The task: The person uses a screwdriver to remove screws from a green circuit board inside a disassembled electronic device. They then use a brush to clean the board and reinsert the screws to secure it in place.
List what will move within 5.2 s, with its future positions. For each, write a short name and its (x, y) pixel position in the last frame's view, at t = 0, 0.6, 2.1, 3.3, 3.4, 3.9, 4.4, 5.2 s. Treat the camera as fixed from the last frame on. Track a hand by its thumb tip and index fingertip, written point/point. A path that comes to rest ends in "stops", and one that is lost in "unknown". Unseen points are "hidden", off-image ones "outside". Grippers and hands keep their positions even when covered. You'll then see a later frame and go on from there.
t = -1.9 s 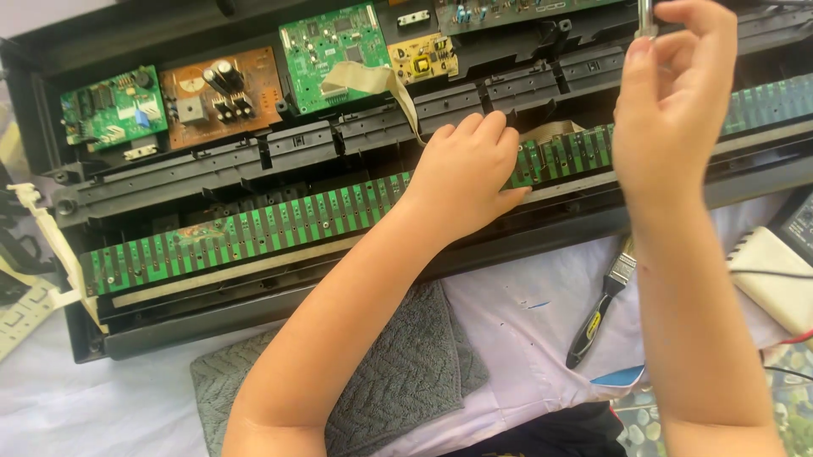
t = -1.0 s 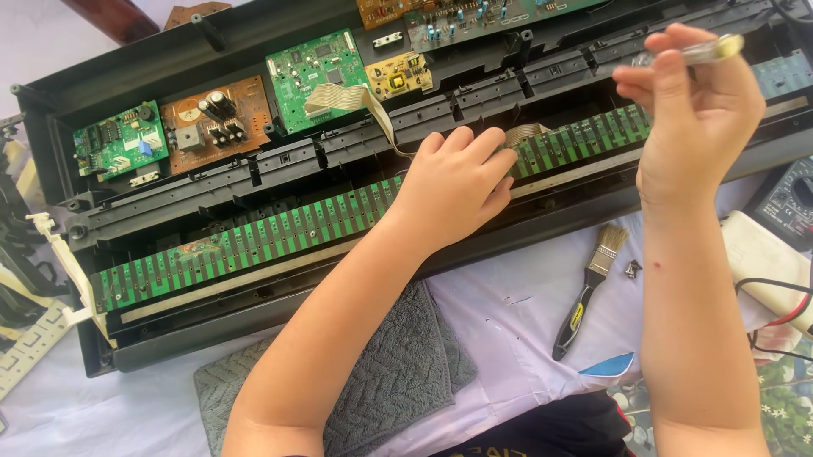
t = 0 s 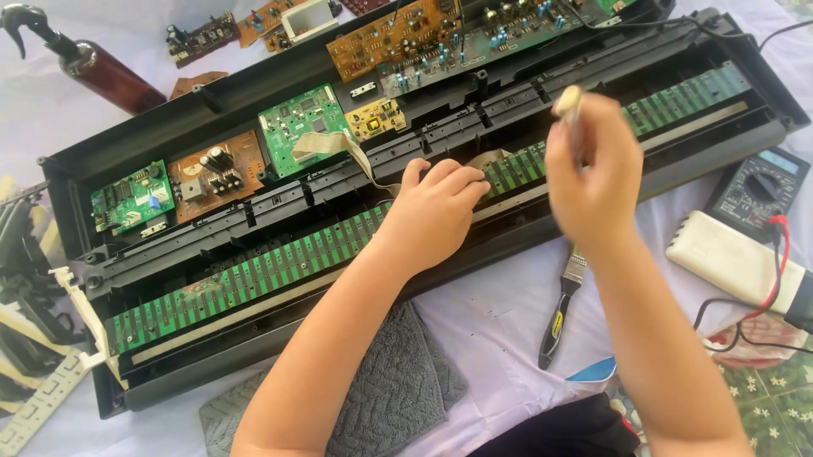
clear-handled tester screwdriver: (575, 133) (469, 299) (469, 299) (469, 299) (469, 299) (469, 299) (469, 299) (462, 301)
left hand: (463, 203)/(481, 191) (443, 203)/(482, 188) (470, 187)/(472, 171) (454, 167)/(452, 169) (453, 171)/(453, 170) (552, 253)/(544, 253) (517, 227)/(524, 228) (387, 122)/(388, 125)
right hand: (560, 131)/(555, 121) (523, 320)/(515, 304) (483, 167)/(481, 153) (651, 116)/(569, 63) (654, 115)/(574, 60) (583, 152)/(496, 121) (546, 153)/(474, 130) (482, 273)/(459, 283)

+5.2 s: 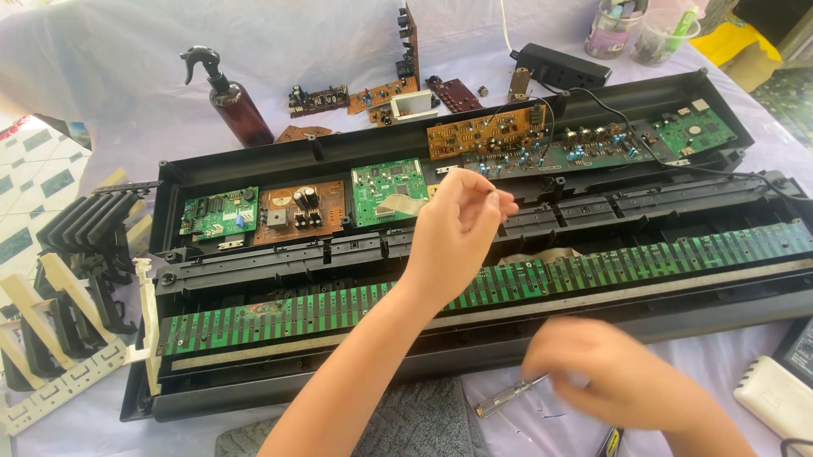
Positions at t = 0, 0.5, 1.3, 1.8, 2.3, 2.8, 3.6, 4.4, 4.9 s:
clear-handled tester screwdriver: (514, 392) (556, 373) (676, 300) (662, 296) (658, 356) (661, 380) hidden hidden hidden
left hand: (496, 203)/(496, 206) (546, 247)/(541, 245) (561, 257)/(569, 260) (557, 257)/(566, 261) (554, 255)/(561, 260) (569, 263)/(565, 253) (558, 258)/(561, 259) (552, 256)/(560, 262) (544, 262)/(556, 263)
right hand: (553, 366)/(528, 370) (551, 382)/(534, 374) (705, 210)/(679, 235) (710, 212)/(686, 233) (600, 256)/(599, 257) (578, 273)/(570, 268) (578, 274)/(570, 263) stops

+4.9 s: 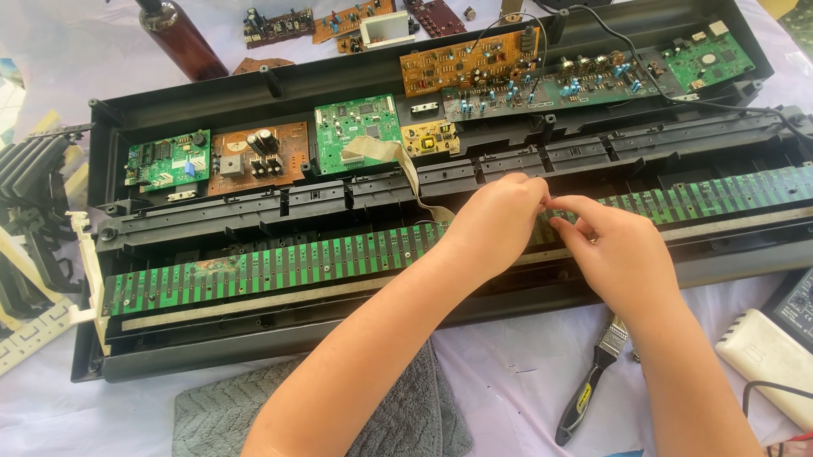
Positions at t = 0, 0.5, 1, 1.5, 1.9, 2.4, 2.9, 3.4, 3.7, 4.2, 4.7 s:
clear-handled tester screwdriver: hidden hidden (630, 334) (631, 333) (621, 320) (581, 292) (578, 246) (575, 191) (571, 193) (575, 176) (579, 159)
left hand: (524, 210)/(538, 211) (525, 203)/(540, 212) (531, 206)/(541, 211) (524, 211)/(534, 212) (532, 214)/(534, 209) (525, 216)/(524, 212) (531, 216)/(530, 215) (532, 216)/(527, 216) (532, 216)/(528, 217) (535, 215)/(529, 216) (563, 194)/(545, 201)
right hand: (564, 225)/(548, 209) (563, 223)/(544, 208) (561, 226)/(545, 208) (563, 227)/(544, 209) (562, 220)/(558, 198) (534, 282)/(550, 294) (760, 111)/(695, 202) (669, 89)/(644, 169) (663, 87)/(639, 171) (603, 139)/(575, 144) (595, 144)/(559, 109)

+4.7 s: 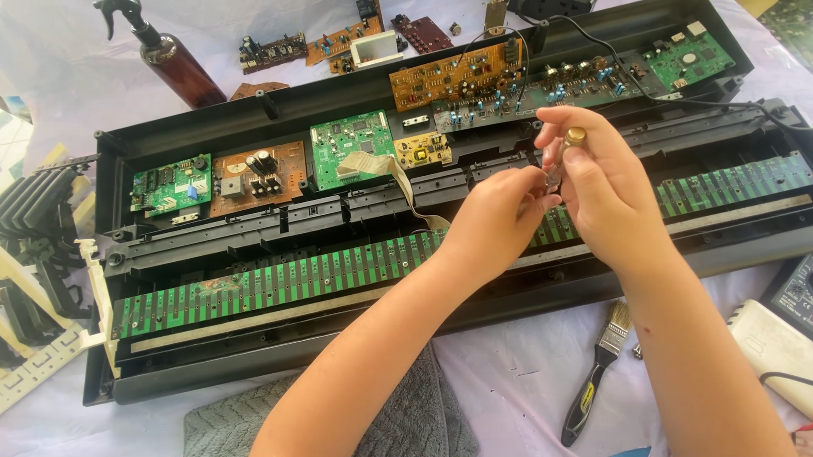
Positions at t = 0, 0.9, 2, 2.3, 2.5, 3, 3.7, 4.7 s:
clear-handled tester screwdriver: (560, 165) (583, 183) (561, 203) (555, 200) stops
left hand: (550, 199)/(534, 206) (556, 202)/(557, 203) (515, 207)/(564, 184) (473, 182)/(515, 166) (525, 224)/(512, 210) (527, 244)/(510, 230) (487, 226)/(507, 240) (483, 225)/(519, 232)
right hand: (574, 151)/(537, 120) (595, 195)/(573, 142) (638, 180)/(631, 203) (572, 206)/(624, 202) (547, 184)/(596, 216) (597, 172)/(609, 192) (557, 201)/(619, 197) (597, 171)/(618, 178)

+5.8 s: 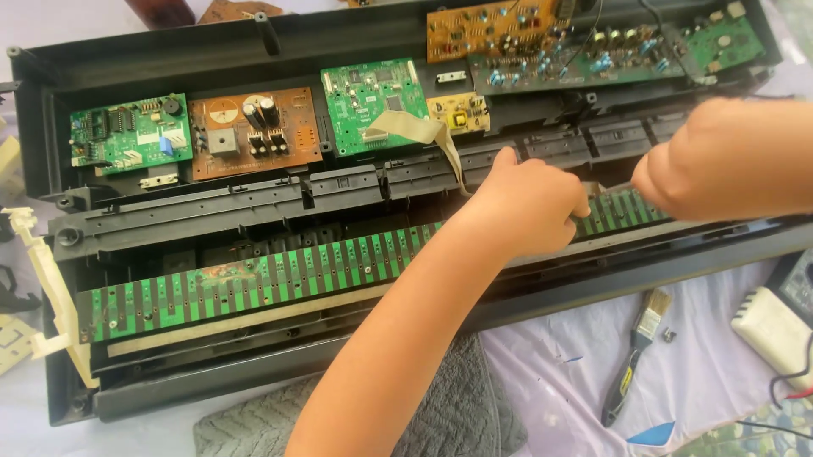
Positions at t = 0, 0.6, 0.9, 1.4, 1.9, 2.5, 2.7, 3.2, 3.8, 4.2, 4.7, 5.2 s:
clear-handled tester screwdriver: (619, 188) (611, 193) (612, 191) (626, 197) (621, 197) (608, 203) (613, 200) (621, 194) (615, 193) (679, 243) (746, 200) (679, 164)
left hand: (557, 219)/(572, 234) (553, 217)/(583, 225) (557, 218)/(583, 226) (556, 224)/(565, 243) (554, 224)/(566, 242) (556, 222)/(563, 241) (552, 223)/(560, 242) (549, 222)/(559, 241) (564, 217)/(574, 220) (592, 244)/(579, 198) (594, 236)/(568, 225) (598, 234)/(576, 223)
right hand: (695, 150)/(699, 180) (683, 157)/(686, 183) (659, 154)/(676, 167) (637, 202)/(701, 201) (675, 189)/(688, 190) (705, 183)/(684, 207) (720, 199)/(685, 208) (631, 202)/(704, 210) (626, 197)/(692, 217) (679, 279)/(685, 228) (748, 193)/(810, 178) (793, 75)/(741, 156)

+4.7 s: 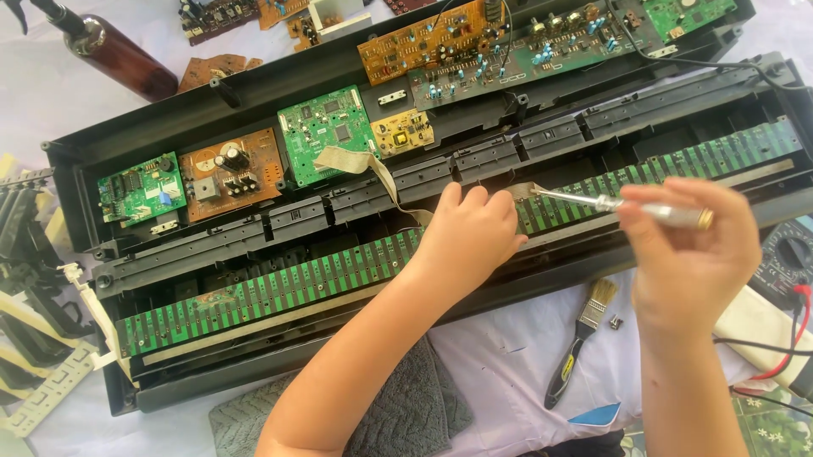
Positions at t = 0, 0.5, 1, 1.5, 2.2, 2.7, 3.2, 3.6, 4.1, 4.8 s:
clear-handled tester screwdriver: (620, 206) (534, 186) (540, 180) (545, 175) (548, 182) (549, 187) (533, 192) (522, 205) (549, 164) hidden
left hand: (523, 236)/(495, 229) (524, 235)/(496, 229) (524, 234)/(495, 232) (525, 235)/(497, 228) (526, 235)/(500, 228) (527, 231)/(503, 230) (524, 227)/(504, 225) (532, 207)/(514, 108) (577, 162)/(565, 174) (622, 126)/(576, 190)
right hand: (624, 197)/(671, 183) (609, 101)/(597, 170) (591, 101)/(589, 165) (552, 129)/(548, 165) (612, 182)/(599, 204) (572, 199)/(625, 204) (616, 186)/(601, 204) (533, 147)/(538, 150) (651, 101)/(587, 63) (697, 189)/(628, 162)

